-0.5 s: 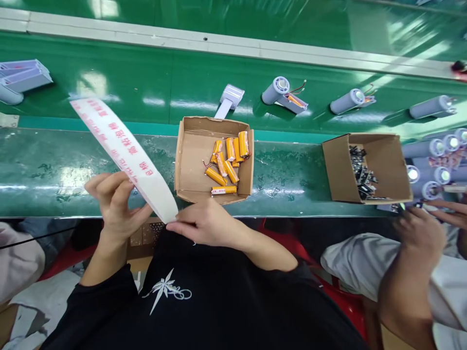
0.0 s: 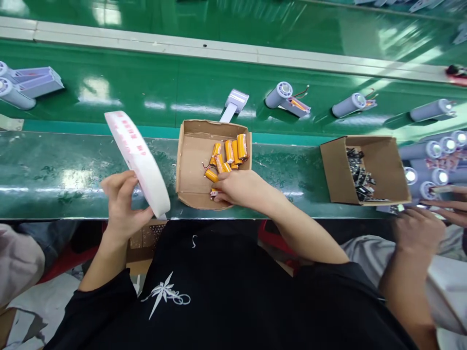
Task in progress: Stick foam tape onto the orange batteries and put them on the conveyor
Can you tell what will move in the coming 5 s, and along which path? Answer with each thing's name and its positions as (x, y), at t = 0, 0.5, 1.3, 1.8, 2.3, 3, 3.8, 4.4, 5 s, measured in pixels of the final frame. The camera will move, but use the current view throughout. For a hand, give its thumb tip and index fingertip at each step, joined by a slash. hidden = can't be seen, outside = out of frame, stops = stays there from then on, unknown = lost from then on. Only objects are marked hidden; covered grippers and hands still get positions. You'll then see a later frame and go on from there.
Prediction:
white foam tape roll: hidden (151, 161) (186, 187) (111, 182) stops
orange battery: (217, 194) (231, 179) (271, 151) (323, 172) (328, 174) (312, 177) (289, 103) hidden hidden
lavender handheld fan housing: (234, 104) (234, 104) (234, 104) (234, 104) (267, 106) (267, 109) (267, 111) (272, 114) (286, 111)
right hand: (217, 192)/(222, 191) (226, 181)/(215, 174) (279, 147)/(275, 137) (314, 171)/(320, 163) (318, 173)/(313, 161) (303, 176)/(306, 165) (273, 115)/(277, 100) (265, 120)/(269, 114) unknown

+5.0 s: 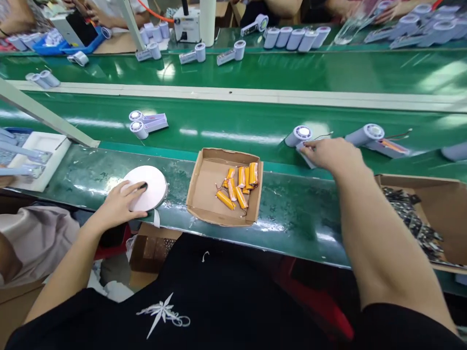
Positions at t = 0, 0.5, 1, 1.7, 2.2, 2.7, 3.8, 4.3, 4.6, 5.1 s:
white foam tape roll: (144, 187) (162, 170) (170, 170) (185, 182) (179, 199) (164, 187) stops
orange battery: (225, 200) (225, 200) (222, 197) (232, 199) (375, 174) (238, 227) (255, 245) (292, 239) (302, 187) (267, 130)
lavender handheld fan housing: (336, 146) (397, 146) stops
lavender handheld fan housing: (147, 125) (147, 125) (147, 125) (147, 125) (147, 125) (147, 125) (147, 125) (209, 124) (256, 139) (256, 132)
left hand: (145, 203)/(148, 188) (166, 203)/(161, 185) (173, 203)/(167, 176) (174, 201)/(189, 193) (174, 223)/(179, 205) (220, 230)/(226, 223) (226, 211)/(226, 209) (205, 131)/(202, 129) (248, 134)/(241, 138) (253, 132)/(253, 132)

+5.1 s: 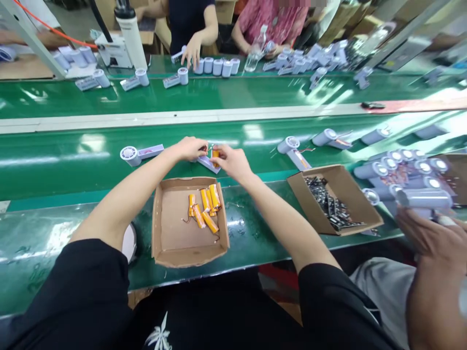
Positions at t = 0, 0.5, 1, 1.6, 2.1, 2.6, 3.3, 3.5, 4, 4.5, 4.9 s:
white foam tape roll: (129, 243) (129, 243) (129, 243) (103, 254) (130, 234) (128, 226) (125, 215) (133, 215) (97, 246) (76, 245) (76, 245)
orange battery: (215, 157) (217, 160) (218, 164) (254, 164) stops
orange battery: hidden hidden hidden hidden hidden hidden (184, 224) (194, 218) (336, 202) (294, 227) (262, 191)
lavender handheld fan housing: (207, 160) (208, 157) (213, 162) (245, 159) stops
lavender handheld fan housing: (140, 154) (140, 154) (140, 154) (140, 154) (140, 154) (140, 154) (140, 154) (140, 154) (140, 154) (197, 150) (202, 158)
left hand: (205, 155)/(205, 153) (209, 148)/(208, 150) (220, 150)/(216, 147) (105, 290)/(107, 257) (127, 260)/(124, 250) unknown
right hand: (210, 159)/(212, 149) (205, 164)/(206, 158) (219, 163)/(217, 161) (248, 213)/(246, 212) (155, 326)/(158, 320) (160, 287)/(169, 265) (182, 237)/(179, 211) (184, 233)/(189, 205) (336, 198)/(338, 192) (293, 229)/(308, 212) (260, 195)/(270, 178)

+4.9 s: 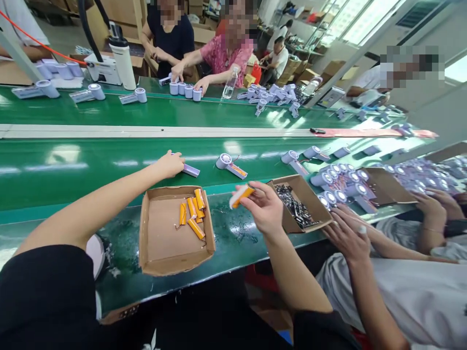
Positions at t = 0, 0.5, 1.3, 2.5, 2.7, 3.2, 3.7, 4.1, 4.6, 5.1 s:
white foam tape roll: (95, 255) (95, 255) (95, 255) (95, 255) (95, 255) (95, 255) (58, 275) (65, 262) (46, 283) (110, 249)
orange battery: (242, 195) (204, 164) (203, 167) (208, 165) (225, 162) hidden hidden hidden hidden hidden
lavender handheld fan housing: (230, 165) (230, 165) (230, 165) (251, 158) (249, 155) (258, 173) stops
lavender handheld fan housing: (188, 169) (191, 170) (200, 167) (208, 162) (225, 160) (240, 169) stops
left hand: (176, 170)/(180, 171) (186, 174)/(187, 171) (200, 162)/(196, 160) (207, 167)/(204, 158) (217, 164)/(217, 155) (186, 297)/(175, 305) (53, 303)/(54, 280) (81, 295)/(72, 259) (86, 303)/(57, 278) (114, 282)/(109, 257)
right hand: (240, 199)/(248, 185) (199, 166)/(201, 158) (211, 163)/(208, 160) (251, 168)/(253, 164) (248, 167)/(248, 163) (208, 345)/(193, 326) outside (154, 333)/(149, 319) outside/(138, 342) (189, 226)/(189, 219)

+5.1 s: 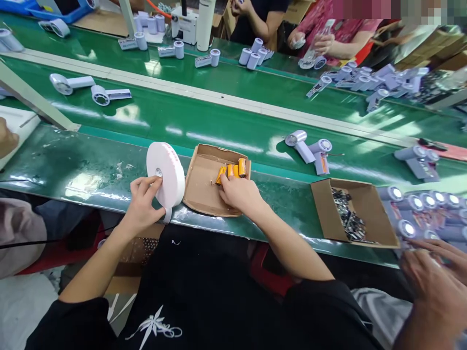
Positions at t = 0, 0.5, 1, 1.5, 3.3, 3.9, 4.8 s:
white foam tape roll: (165, 175) (161, 170) (182, 169) (188, 164) hidden (136, 163) (136, 163)
orange battery: (231, 186) (234, 180) (238, 172) (241, 166) (292, 208) (290, 182) (247, 135)
lavender handheld fan housing: (109, 95) (109, 95) (109, 95) (109, 95) (157, 80) (236, 135) (242, 138)
left hand: (160, 202)/(163, 181) (159, 192)/(165, 170) (176, 195)/(189, 173) (179, 188)/(196, 171) (154, 94)/(157, 94) (228, 134)/(227, 134) (232, 141)/(234, 139)
right hand: (224, 186)/(225, 182) (222, 195)/(218, 187) (233, 175)/(240, 183) (227, 178)/(225, 167) (295, 209)/(293, 198) (291, 182)/(291, 173) (244, 141)/(246, 133)

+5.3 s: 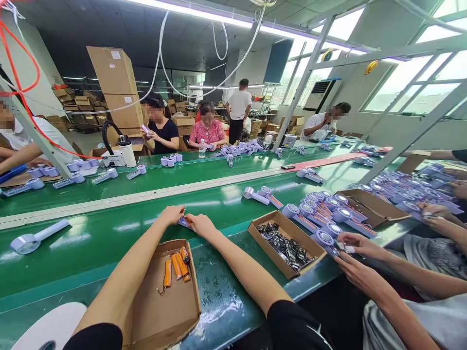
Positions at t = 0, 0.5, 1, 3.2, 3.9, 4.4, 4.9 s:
white foam tape roll: (47, 331) (47, 331) outside (120, 321) (59, 340) stops
orange battery: (197, 215) (209, 213) (222, 210) stops
orange battery: hidden hidden hidden (180, 283) (243, 266) (236, 266) (228, 254)
lavender handheld fan housing: (183, 222) (182, 215) (215, 208) stops
lavender handheld fan housing: (38, 237) (38, 237) (38, 237) (38, 237) (38, 237) (114, 235) (168, 233)
left hand: (182, 215)/(182, 216) (176, 217)/(176, 210) outside outside/(132, 324) (70, 254)/(60, 251) unknown
right hand: (188, 226)/(185, 219) (188, 222)/(186, 220) (188, 255)/(184, 251) (172, 286)/(178, 268) (240, 269)/(248, 259) (234, 266)/(238, 255) (229, 252)/(234, 243)

